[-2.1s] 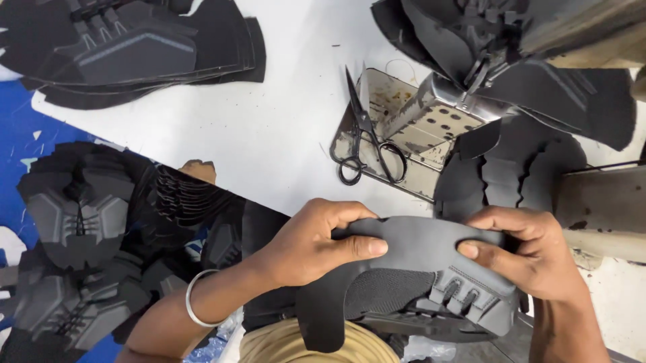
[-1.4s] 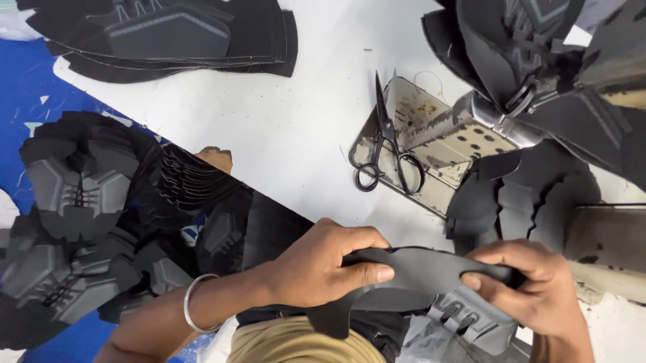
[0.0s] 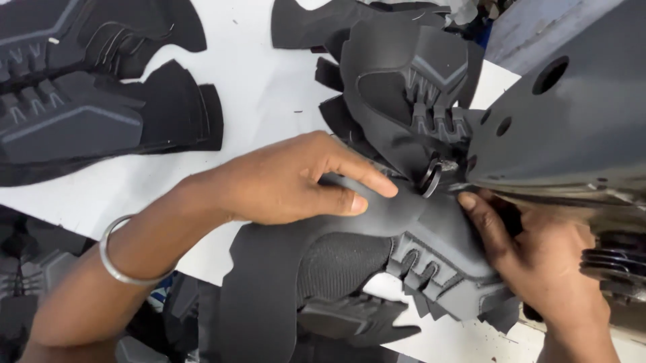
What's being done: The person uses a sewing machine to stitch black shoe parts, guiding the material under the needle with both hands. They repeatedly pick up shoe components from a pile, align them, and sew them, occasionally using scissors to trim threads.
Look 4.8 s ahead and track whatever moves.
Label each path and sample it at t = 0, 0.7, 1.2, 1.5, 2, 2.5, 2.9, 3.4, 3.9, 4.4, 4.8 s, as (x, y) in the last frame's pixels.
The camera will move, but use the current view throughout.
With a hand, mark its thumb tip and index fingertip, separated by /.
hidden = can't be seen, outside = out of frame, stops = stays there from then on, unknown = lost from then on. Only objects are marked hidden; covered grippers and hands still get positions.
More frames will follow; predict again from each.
black scissors: (301, 265) (301, 265) (301, 265) (301, 265) (301, 265) (256, 288) (323, 285) (275, 261) (286, 233) stops
black shoe upper with grey toe overlay: (373, 257) (415, 259) (446, 258) (448, 254) (446, 247) (436, 235) (436, 235) (436, 235) (432, 241) (430, 245) (440, 238)
black shoe upper with grey toe overlay: (409, 91) (409, 91) (409, 91) (409, 91) (409, 91) (320, 127) (308, 129) (307, 150) (273, 14) stops
left hand: (362, 210)/(389, 195) (383, 215)/(407, 185) (391, 226)/(404, 191) (396, 241)/(404, 218) (391, 239)/(392, 202) (298, 188)/(296, 181) (284, 192)/(294, 174) (299, 195)/(298, 183) (383, 257)/(380, 199) (376, 262)/(387, 225) (396, 249)/(402, 211)
right hand: (466, 206)/(479, 199) (377, 306)/(408, 267) (444, 322)/(424, 249) (476, 311)/(441, 251) (469, 284)/(495, 249) (284, 265)/(332, 229) (358, 314)/(370, 273) (320, 238)/(345, 203) (400, 307)/(430, 276) (475, 278)/(431, 230) (492, 270)/(442, 226)

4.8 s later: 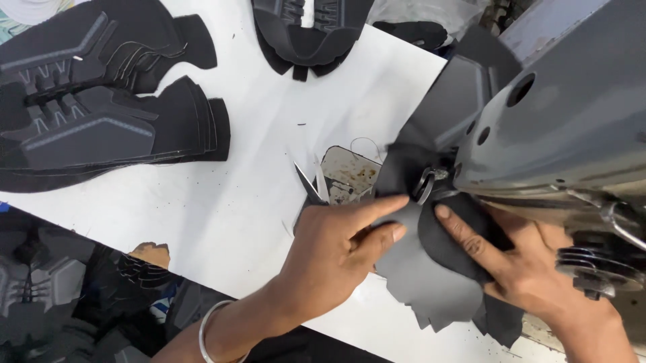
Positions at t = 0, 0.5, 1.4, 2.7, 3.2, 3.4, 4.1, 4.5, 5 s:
black shoe upper with grey toe overlay: (439, 222) (437, 218) (440, 221) (434, 229) (427, 231) (428, 231) (445, 219) (465, 232) (479, 247)
left hand: (401, 233)/(406, 200) (408, 260)/(406, 230) (401, 226)/(405, 200) (382, 232)/(386, 226) (377, 239)/(381, 231) (377, 229)/(378, 224) (370, 238)/(382, 219) (370, 228)/(382, 215) (359, 223)/(383, 204)
right hand: (490, 262)/(442, 219) (491, 257)/(443, 209) (479, 278)/(450, 218) (445, 299)/(450, 211) (424, 301)/(446, 211) (416, 295)/(448, 208) (381, 289)/(445, 214) (354, 273)/(448, 216) (353, 264)/(447, 215)

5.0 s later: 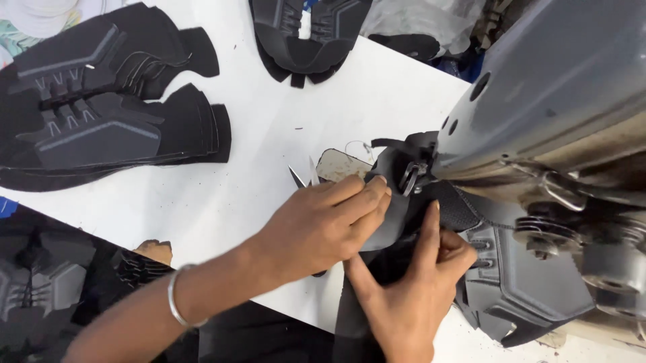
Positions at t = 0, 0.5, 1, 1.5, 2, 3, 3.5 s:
black shoe upper with grey toe overlay: (464, 232) (449, 233) (442, 234) (439, 224) (428, 200) (455, 83) (453, 70)
left hand: (358, 216)/(380, 199) (375, 216)/(375, 191) (369, 220)/(376, 198) (382, 198)/(386, 178) (390, 186)/(387, 168) (358, 107)/(352, 59) (352, 116)/(351, 84)
right hand: (351, 258)/(438, 211) (425, 265)/(444, 238) (418, 271)/(436, 242) (422, 255)/(438, 225) (461, 210)/(482, 195) (558, 229)/(599, 227) (468, 236)/(509, 240)

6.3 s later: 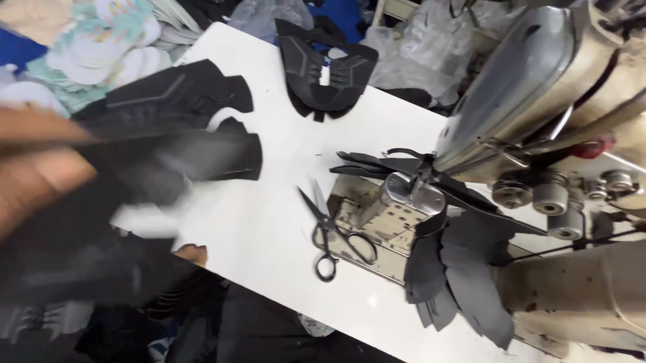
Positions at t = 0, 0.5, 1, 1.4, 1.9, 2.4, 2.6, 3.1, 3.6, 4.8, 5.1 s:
black shoe upper with lace pattern: (111, 202) (397, 294) (382, 284) (385, 258) (377, 262) (375, 261) (375, 263) (372, 289) (369, 298) (367, 295) (357, 252)
grey curved toe overlay: hidden hidden (504, 330) (373, 284) (345, 253) (344, 247) (344, 246) (342, 284) (350, 281) (351, 289) (344, 244)
left hand: (109, 206)/(129, 200) (350, 252)/(346, 244) (342, 254)/(340, 241) (325, 256)/(332, 249) (319, 249)/(330, 245) (328, 251)/(326, 248) (328, 247)/(324, 244) (312, 284)/(311, 272) (336, 268)/(339, 248) (342, 278)/(361, 259) (340, 231)/(363, 221)

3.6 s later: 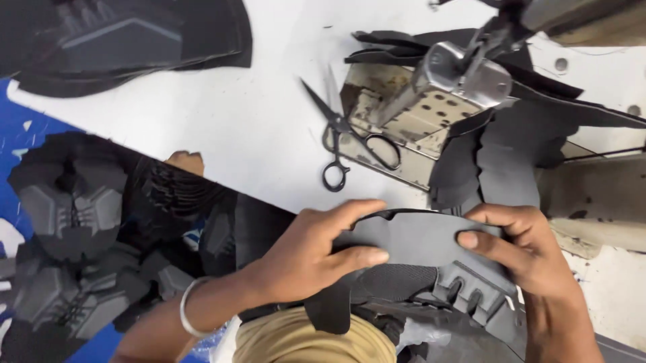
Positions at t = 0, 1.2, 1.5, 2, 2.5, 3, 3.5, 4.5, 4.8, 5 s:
black scissors: (341, 131) (341, 131) (341, 131) (341, 131) (341, 131) (341, 131) (341, 131) (339, 187) (352, 186) (368, 188)
black shoe upper with grey toe overlay: (454, 50) (454, 50) (454, 50) (454, 50) (454, 50) (454, 50) (454, 50) (454, 50) (348, 24) (327, 15)
black shoe upper with lace pattern: (424, 277) (424, 282) (411, 217) (416, 173) (421, 171) (433, 145) (462, 149) (443, 120) stops
grey curved toe overlay: (394, 240) (398, 257) (389, 195) (338, 169) (327, 169) (346, 164) (376, 184) (406, 174) stops
left hand: (378, 244)/(381, 205) (388, 262)/(416, 229) (386, 191)/(424, 172) (387, 127)/(415, 108) (389, 121)/(419, 98) (398, 105)/(425, 78) (415, 111)/(435, 75) (337, 114)/(291, 44) (324, 95)/(329, 67) (312, 84)/(312, 65)
right hand: (465, 239)/(462, 239) (446, 257)/(447, 249) (483, 184)/(487, 166) (502, 120)/(514, 106) (499, 112)/(510, 101) (559, 123)/(596, 101) (435, 245)/(440, 154) (329, 216)/(365, 185) (363, 221)/(371, 189) (367, 216)/(376, 182)

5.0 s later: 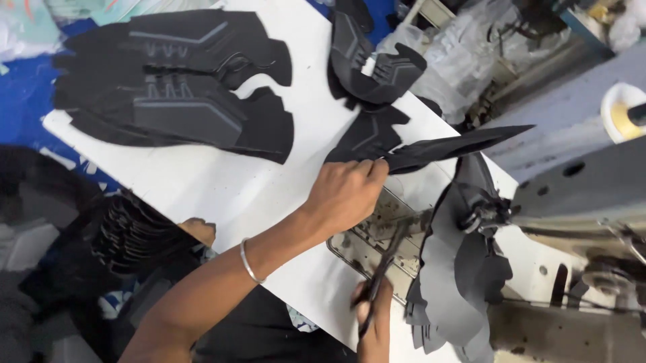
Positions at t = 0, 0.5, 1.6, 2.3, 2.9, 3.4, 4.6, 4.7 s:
black scissors: (382, 272) (378, 263) (429, 207) stops
black shoe upper with grey toe overlay: (394, 146) (447, 126) (506, 151) stops
black shoe upper with lace pattern: (474, 247) (474, 247) (481, 251) (490, 252) (486, 261) (492, 259) (510, 255) (513, 256)
grey curved toe overlay: (441, 277) (441, 277) (445, 272) (453, 261) (450, 270) stops
left hand: (369, 184)/(375, 172) (451, 187)/(445, 137) (447, 248)/(451, 226) (440, 269)/(440, 246) (442, 253)/(444, 234) (440, 272)/(458, 246) (434, 256)/(442, 247) (435, 254)/(443, 245)
right hand: (366, 296)/(375, 269) (355, 271)/(379, 248) (484, 308)/(458, 257) (479, 287)/(468, 240) (453, 324)/(464, 256) (444, 325)/(464, 256) (416, 312)/(471, 253) (413, 310)/(472, 254)

